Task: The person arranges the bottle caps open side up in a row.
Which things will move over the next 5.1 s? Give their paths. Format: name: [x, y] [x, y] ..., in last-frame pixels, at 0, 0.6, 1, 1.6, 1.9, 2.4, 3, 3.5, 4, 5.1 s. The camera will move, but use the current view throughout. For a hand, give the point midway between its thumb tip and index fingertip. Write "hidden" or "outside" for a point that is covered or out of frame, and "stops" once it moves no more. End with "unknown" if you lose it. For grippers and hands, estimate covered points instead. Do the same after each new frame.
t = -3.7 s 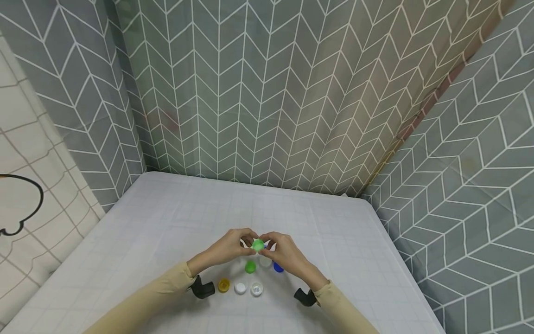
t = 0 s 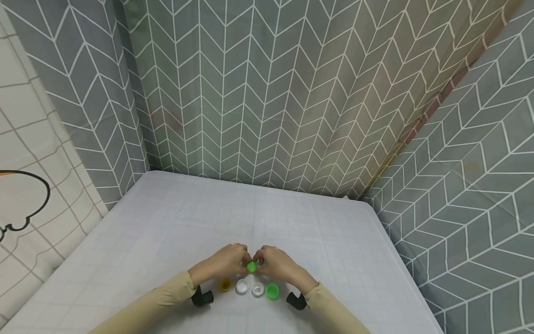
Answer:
small green bottle cap: [252, 266] [252, 266] [253, 265] [257, 253] [259, 248] [258, 247] [259, 244] [262, 245] [278, 257] [287, 290]
left hand: [248, 274] [248, 274] [249, 272] [254, 258] [256, 253] [253, 252] [254, 251] [258, 249] [275, 264] [282, 298]
right hand: [251, 272] [252, 271] [252, 270] [255, 258] [257, 252] [256, 252] [256, 247] [259, 250] [277, 262] [287, 298]

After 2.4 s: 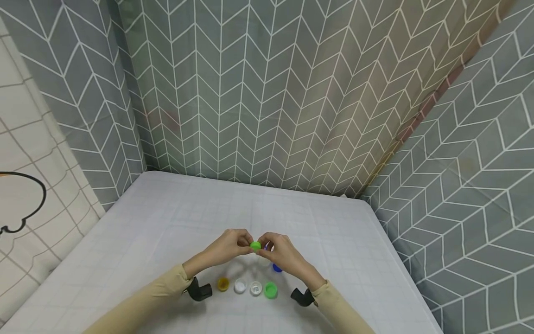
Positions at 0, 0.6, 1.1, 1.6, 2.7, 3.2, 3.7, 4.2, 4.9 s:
small green bottle cap: [255, 246] [257, 243] [259, 244] [276, 256] [285, 289] stops
left hand: [251, 251] [252, 250] [256, 249] [273, 263] [280, 296] [280, 298] [279, 288] [259, 254] [257, 264]
right hand: [254, 251] [254, 246] [256, 249] [275, 261] [285, 296] [283, 297] [279, 283] [272, 264] [266, 262]

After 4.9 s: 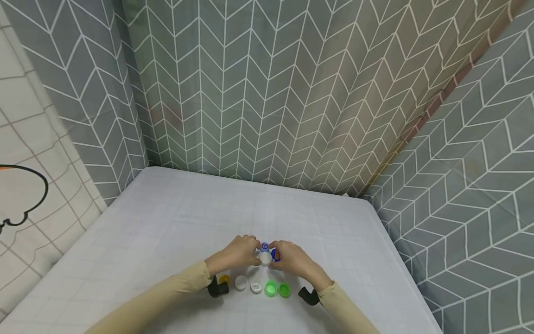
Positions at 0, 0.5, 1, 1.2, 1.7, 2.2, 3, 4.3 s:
translucent white bottle cap: [265, 258] [265, 258] [264, 257] [264, 257] [263, 250] [263, 245] [263, 245] [270, 251]
left hand: [258, 262] [259, 265] [258, 264] [259, 263] [258, 258] [258, 250] [257, 248] [266, 256]
right hand: [267, 260] [267, 264] [265, 264] [265, 263] [263, 255] [262, 250] [260, 249] [269, 255]

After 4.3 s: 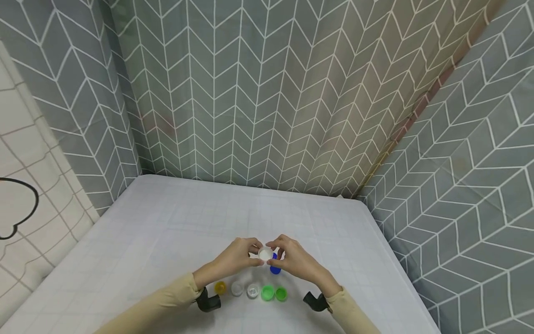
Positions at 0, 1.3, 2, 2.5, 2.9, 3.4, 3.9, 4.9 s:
translucent white bottle cap: [265, 254] [309, 285] [298, 290] [298, 291] [297, 296] stops
left hand: [261, 260] [304, 292] [293, 300] [293, 299] [288, 287] [263, 260] [252, 257] [254, 260]
right hand: [264, 258] [310, 292] [299, 296] [297, 298] [291, 278] [272, 253] [260, 253] [258, 259]

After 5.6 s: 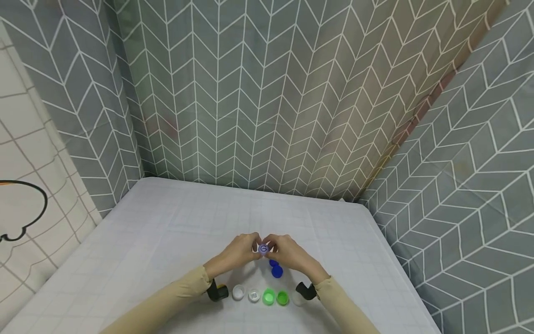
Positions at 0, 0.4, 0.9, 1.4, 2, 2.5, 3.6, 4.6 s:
translucent pale blue bottle cap: [263, 249] [264, 244] [263, 245] [265, 247] [268, 250] [284, 259] [315, 296] [313, 299]
left hand: [259, 255] [261, 250] [260, 250] [261, 252] [265, 253] [281, 265] [312, 300] [298, 286]
right hand: [261, 253] [262, 248] [262, 248] [263, 251] [266, 254] [283, 263] [315, 302] [296, 288]

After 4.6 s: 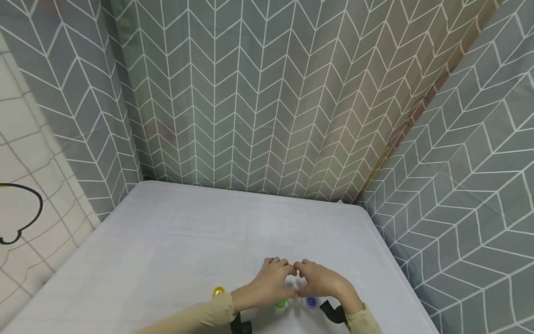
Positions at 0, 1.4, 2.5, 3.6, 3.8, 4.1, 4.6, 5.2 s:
blue bottle cap: hidden [276, 275] [274, 274] [273, 263] [273, 258] [273, 254] [272, 249] [272, 245]
left hand: [296, 288] [268, 283] [265, 283] [270, 271] [270, 265] [271, 260] [269, 254] [270, 250]
right hand: [294, 290] [277, 280] [275, 279] [273, 269] [272, 263] [272, 257] [269, 252] [272, 250]

